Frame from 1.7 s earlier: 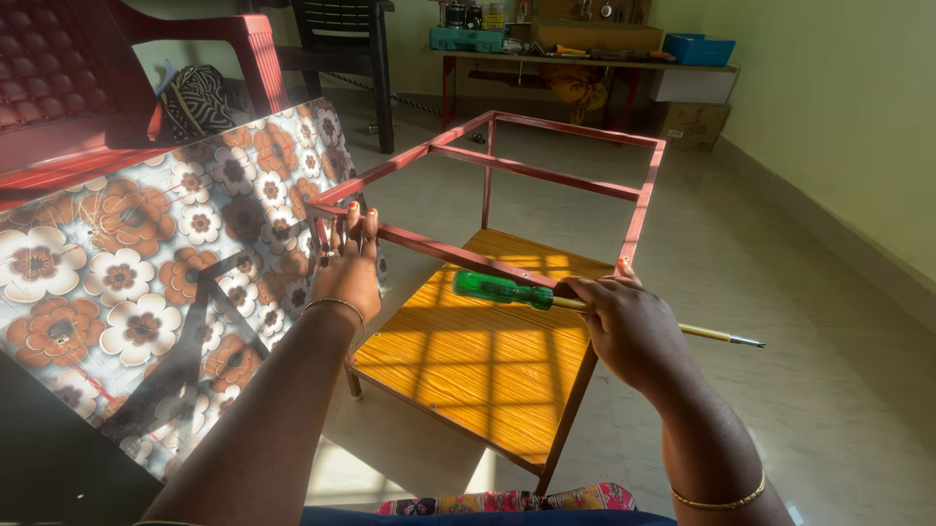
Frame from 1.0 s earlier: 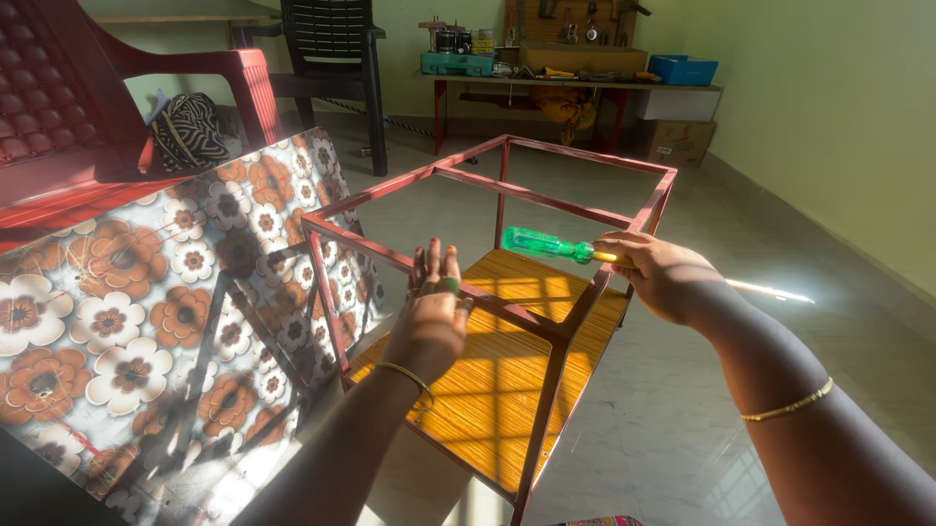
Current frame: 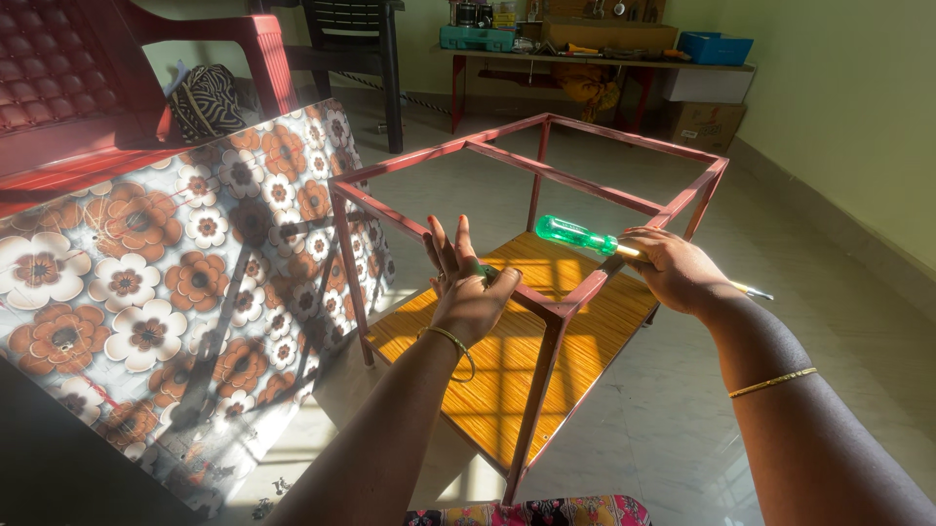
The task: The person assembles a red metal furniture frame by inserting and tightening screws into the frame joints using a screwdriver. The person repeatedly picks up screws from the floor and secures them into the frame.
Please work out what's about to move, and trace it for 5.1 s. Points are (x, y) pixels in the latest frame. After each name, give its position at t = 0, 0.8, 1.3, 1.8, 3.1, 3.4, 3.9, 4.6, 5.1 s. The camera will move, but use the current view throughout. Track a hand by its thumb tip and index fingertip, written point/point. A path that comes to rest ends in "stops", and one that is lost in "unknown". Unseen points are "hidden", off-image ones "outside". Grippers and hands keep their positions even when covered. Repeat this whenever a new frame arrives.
red metal table frame with wooden shelf: (515, 292) (522, 286) (534, 284) (536, 286) (518, 279) (520, 295) stops
green-handled screwdriver: (635, 254) (572, 267) (555, 268) (669, 258) (574, 295) (536, 333) (524, 371) (488, 409) (487, 409)
left hand: (518, 270)/(457, 214) (440, 260)/(432, 204) (419, 247)/(415, 198) (463, 271)/(431, 230) (320, 260)/(289, 222) (323, 308)/(293, 274) (296, 416)/(289, 420) (290, 518)/(290, 509) (290, 509)/(290, 508)
right hand: (638, 266)/(617, 242) (573, 270)/(563, 251) (559, 271)/(548, 254) (665, 262)/(652, 235) (572, 296)/(556, 257) (519, 329)/(509, 301) (492, 354)/(473, 348) (490, 389)/(458, 384) (487, 388)/(454, 387)

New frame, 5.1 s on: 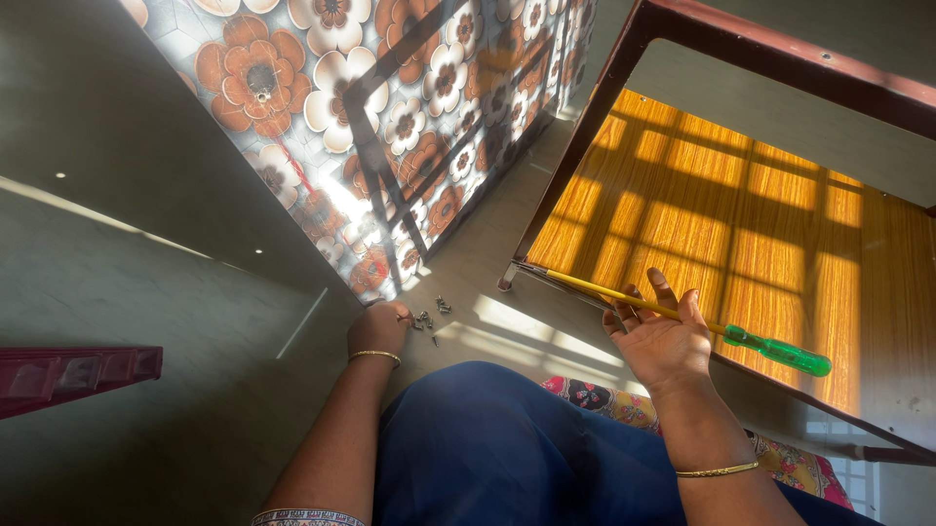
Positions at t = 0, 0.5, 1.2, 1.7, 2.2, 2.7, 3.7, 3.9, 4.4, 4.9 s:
red metal table frame with wooden shelf: (746, 175) (746, 175) (746, 175) (746, 175) (746, 175) (746, 175) (805, 185) (816, 185) (834, 215) outside
green-handled screwdriver: (687, 319) (710, 328) (758, 345) (797, 373) (789, 371) (785, 370) (789, 372) (792, 373) (793, 371) (805, 362)
small metal screw: hidden hidden (492, 300) (596, 280) (592, 290) (585, 296) (644, 335) stops
left hand: (411, 321)/(410, 319) (412, 329)/(415, 321) (464, 282)/(467, 272) (557, 276)/(559, 267) (546, 286)/(556, 279) (544, 290)/(553, 291) (525, 252)/(512, 224) (531, 251)/(516, 226) (507, 248)/(504, 257) (526, 231)/(510, 226)
right hand: (696, 293)/(651, 275) (727, 302)/(680, 283) (778, 324)/(727, 294) (766, 331)/(749, 326) (759, 336)/(743, 332) (753, 337)/(736, 332) (757, 335)/(736, 328) (758, 339)/(736, 330) (760, 343)/(735, 329) (740, 333)/(719, 325)

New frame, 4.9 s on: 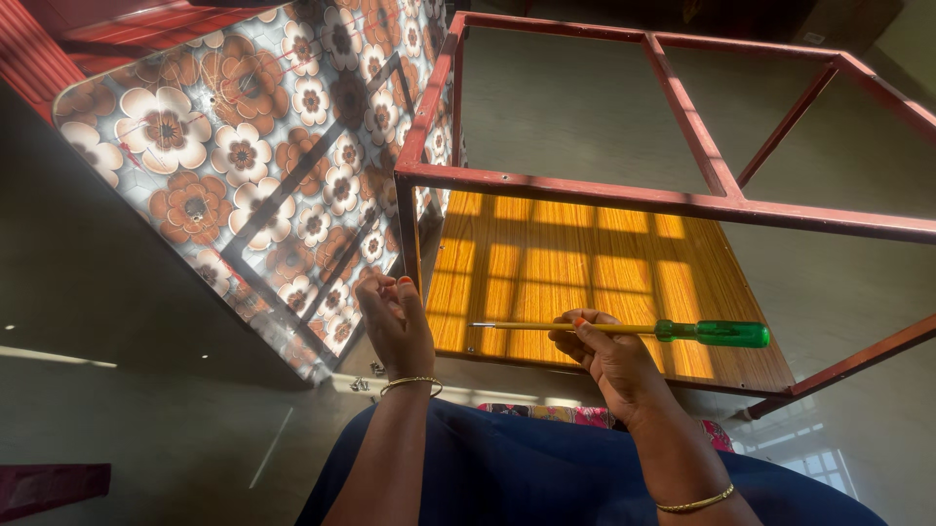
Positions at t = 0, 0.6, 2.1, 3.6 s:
green-handled screwdriver: (626, 329) (550, 310) (513, 315) (514, 305)
left hand: (403, 283)/(393, 283) (539, 327)/(541, 267) (527, 326)/(531, 289) (511, 309)/(518, 283)
right hand: (580, 320)/(568, 319) (521, 331)/(514, 322) (500, 334)/(502, 318) (508, 332)/(513, 313)

